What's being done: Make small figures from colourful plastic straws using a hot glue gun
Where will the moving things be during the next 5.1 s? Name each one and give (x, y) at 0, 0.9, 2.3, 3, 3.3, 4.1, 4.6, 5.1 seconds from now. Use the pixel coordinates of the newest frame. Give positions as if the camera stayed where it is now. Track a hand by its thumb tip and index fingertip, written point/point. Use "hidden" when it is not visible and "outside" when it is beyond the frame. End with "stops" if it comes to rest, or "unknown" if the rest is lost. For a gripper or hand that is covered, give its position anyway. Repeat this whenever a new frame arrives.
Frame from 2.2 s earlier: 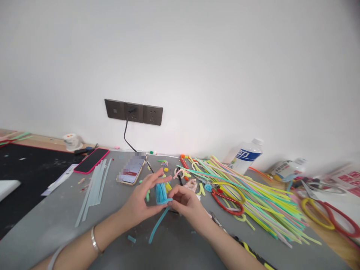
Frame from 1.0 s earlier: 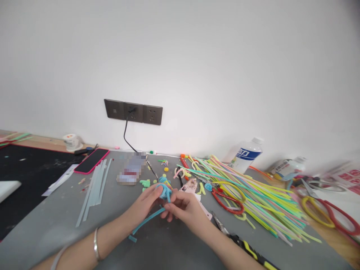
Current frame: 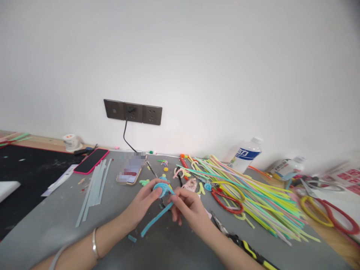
blue pipe cleaner coil with long tail: (164, 188) (166, 205) (165, 193) (167, 200) (167, 202) (174, 197) (161, 241) (157, 247)
small blue pipe cleaner bundle: (161, 191) (164, 195) (162, 194) (165, 202) (166, 205) (166, 197) (160, 185) (161, 187)
left hand: (162, 186)/(168, 186) (170, 207)/(164, 185) (166, 193)/(165, 182) (167, 197)/(161, 194) (169, 201)/(162, 194) (171, 206)/(172, 198) (163, 191)/(163, 183) (165, 193)/(163, 185)
right hand: (172, 194)/(170, 206) (171, 198)/(172, 199) (169, 199)/(172, 201) (171, 221)/(167, 197) (178, 223)/(166, 195) (174, 192)/(175, 195) (160, 246)/(164, 245) (197, 206)/(205, 218)

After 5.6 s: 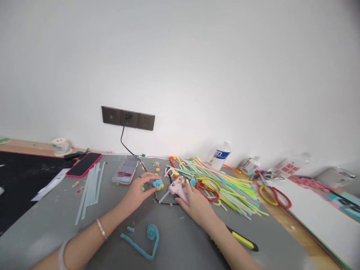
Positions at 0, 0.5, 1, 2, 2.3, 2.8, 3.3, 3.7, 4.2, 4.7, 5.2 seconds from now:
small blue pipe cleaner bundle: (157, 184) (155, 179) (154, 178) (155, 178) (150, 172) (159, 187) (161, 193) (161, 193) (154, 180) stops
pink hot glue gun: (178, 188) (180, 194) (205, 181) (185, 176) (188, 173) (190, 171) (192, 170) (191, 170) (187, 174) (182, 178) (183, 178)
left hand: (158, 187)/(161, 180) (155, 183)/(157, 176) (154, 181)/(157, 174) (156, 182)/(155, 179) (149, 168)/(154, 175) (161, 190)/(158, 187) (161, 201)/(160, 190) (160, 199)/(160, 192) (157, 184)/(154, 179) (156, 182)/(158, 174) (156, 183)/(157, 175)
right hand: (180, 198)/(182, 187) (184, 199)/(189, 184) (202, 186)/(200, 194) (188, 183)/(178, 190) (191, 180)/(180, 186) (193, 176)/(183, 182) (194, 175)/(183, 180) (193, 176)/(181, 181) (190, 181)/(179, 188) (185, 185)/(177, 195) (184, 186)/(178, 198)

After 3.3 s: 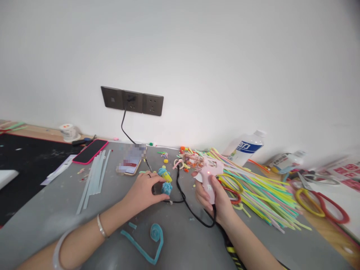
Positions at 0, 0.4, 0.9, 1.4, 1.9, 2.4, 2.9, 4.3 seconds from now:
small blue pipe cleaner bundle: (167, 188) (167, 189) (160, 174) stops
pink hot glue gun: (209, 170) (208, 169) (202, 175) (195, 180) (196, 180) (198, 178) stops
left hand: (168, 197)/(166, 184) (166, 195)/(166, 187) (162, 179)/(159, 172) (162, 177)/(164, 168) (161, 177)/(163, 168) (161, 176)/(163, 168) stops
right hand: (211, 174)/(194, 178) (209, 175)/(193, 179) (205, 182)/(189, 188) (198, 186)/(186, 196) (196, 187)/(187, 199) (197, 184)/(188, 196) (197, 187)/(188, 198) (196, 186)/(189, 198)

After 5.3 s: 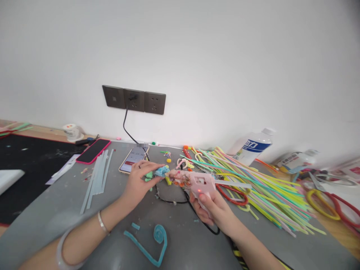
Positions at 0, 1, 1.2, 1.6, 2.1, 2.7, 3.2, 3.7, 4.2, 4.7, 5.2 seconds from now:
small blue pipe cleaner bundle: (162, 171) (162, 171) (162, 172) (162, 172) (161, 170) (162, 172) (162, 172) (157, 165) (157, 164) (158, 165) (160, 168)
pink hot glue gun: (201, 183) (203, 183) (203, 183) (203, 183) (208, 182) (205, 185) (204, 184) (199, 190) (195, 193) (190, 194) (194, 204)
left hand: (162, 175)/(164, 167) (162, 175)/(164, 166) (163, 175)/(164, 166) (163, 175)/(164, 166) (161, 174)/(162, 167) (164, 177)/(160, 171) (164, 175)/(160, 171) (157, 169)/(155, 164) (156, 168)/(154, 163) (157, 169)/(155, 164) (159, 172)/(158, 167)
right hand: (199, 194)/(192, 204) (201, 192)/(194, 204) (200, 192)/(194, 204) (199, 192)/(194, 206) (207, 192)/(196, 201) (205, 196)/(204, 211) (202, 195)/(200, 208) unknown

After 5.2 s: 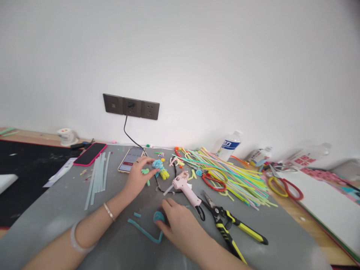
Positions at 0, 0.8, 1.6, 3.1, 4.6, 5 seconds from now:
blue pipe cleaner coil with long tail: (159, 219) (178, 182) (178, 174) (173, 177) (168, 165) (167, 166)
small blue pipe cleaner bundle: (157, 164) (161, 169) (166, 176) (169, 179) (166, 172) (166, 172)
left hand: (156, 167)/(155, 164) (162, 174)/(161, 168) (165, 180)/(166, 172) (167, 183)/(170, 173) (166, 174)/(167, 170) (165, 173)/(167, 170)
right hand: (162, 220)/(161, 214) (175, 183)/(181, 178) (176, 171)/(178, 174) (173, 172)/(173, 174) (179, 166)/(168, 162) (176, 167)/(168, 168)

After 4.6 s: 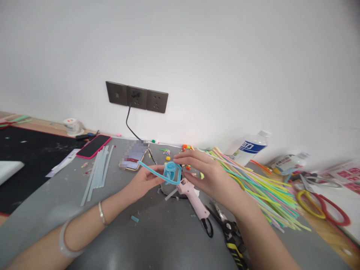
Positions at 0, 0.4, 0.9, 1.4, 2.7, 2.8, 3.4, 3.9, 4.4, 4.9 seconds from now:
blue pipe cleaner coil with long tail: (172, 168) (171, 169) (171, 168) (172, 189) (155, 224) (154, 224) (152, 222) (153, 223) (162, 210) (159, 224)
small blue pipe cleaner bundle: (169, 175) (169, 176) (169, 175) (165, 183) (160, 210) hidden hidden hidden (161, 197) (164, 218)
left hand: (168, 178)/(171, 172) (168, 177)/(171, 171) (168, 177)/(171, 171) (164, 184)/(165, 175) (166, 214)/(172, 216) (164, 209)/(175, 208) (163, 215)/(176, 207) (163, 216)/(175, 210) (161, 203)/(168, 193) (165, 223)/(174, 219)
right hand: (185, 171)/(172, 165) (182, 171)/(172, 172) (183, 173)/(170, 170) (215, 151)/(207, 138) (155, 218)/(145, 186) (152, 207)/(139, 190) (150, 205)/(135, 194) (151, 205)/(136, 194) (185, 167)/(170, 161) (155, 207)/(143, 189)

